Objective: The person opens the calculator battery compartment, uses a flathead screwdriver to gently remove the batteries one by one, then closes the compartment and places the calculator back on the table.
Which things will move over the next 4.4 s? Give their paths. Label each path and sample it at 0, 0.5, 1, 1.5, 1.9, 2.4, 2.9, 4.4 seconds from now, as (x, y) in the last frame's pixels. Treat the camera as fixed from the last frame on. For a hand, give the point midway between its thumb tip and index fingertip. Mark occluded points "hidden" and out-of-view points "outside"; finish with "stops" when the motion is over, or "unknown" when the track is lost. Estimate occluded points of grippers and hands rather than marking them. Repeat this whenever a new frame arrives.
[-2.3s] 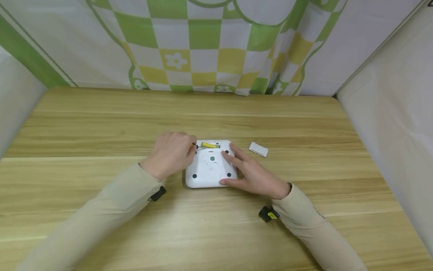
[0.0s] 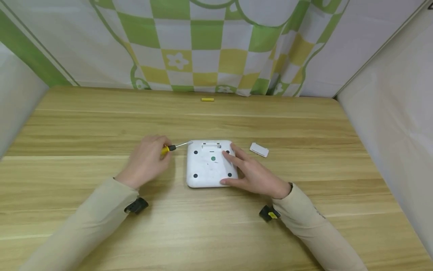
yellow-handled screwdriver: (165, 151) (152, 154) (139, 159) (135, 161) stops
left hand: (166, 149) (153, 153) (139, 157) (134, 160) (133, 161) (135, 161) (174, 154) (197, 164)

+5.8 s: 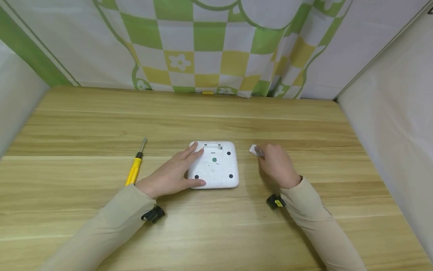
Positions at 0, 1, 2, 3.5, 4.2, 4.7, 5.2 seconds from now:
white battery cover: (256, 151) (227, 147) (211, 150) stops
right hand: (250, 154) (224, 149) (208, 151) (206, 150) (209, 152) (214, 157) (215, 158)

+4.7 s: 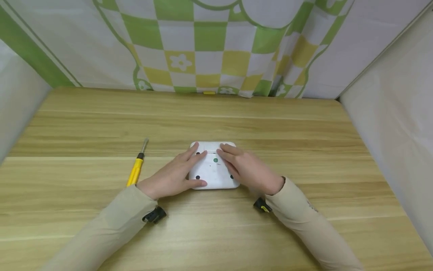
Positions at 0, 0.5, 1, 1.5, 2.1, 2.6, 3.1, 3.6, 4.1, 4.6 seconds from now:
white calculator: (214, 165) (214, 165) (214, 165) (214, 165) (214, 166) (214, 164) (217, 162) (217, 157) stops
left hand: (201, 166) (201, 166) (200, 166) (195, 162) (191, 160) (191, 155) (195, 151) (198, 147) (197, 139) (202, 143)
right hand: (216, 157) (216, 158) (215, 158) (216, 158) (216, 158) (212, 158) (214, 153) (216, 148) (216, 145) (215, 143)

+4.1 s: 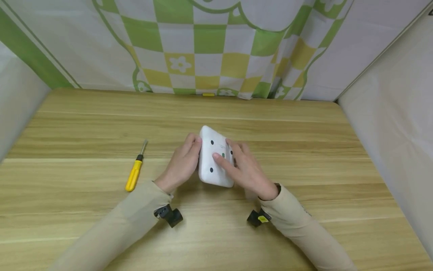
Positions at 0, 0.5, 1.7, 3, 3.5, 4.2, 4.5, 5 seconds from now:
left hand: (197, 141) (201, 144) (210, 147) (211, 152) (201, 150) (194, 148) (192, 149) (191, 151)
right hand: (215, 147) (214, 144) (215, 141) (225, 139) (230, 136) (234, 138) (234, 142) (233, 147)

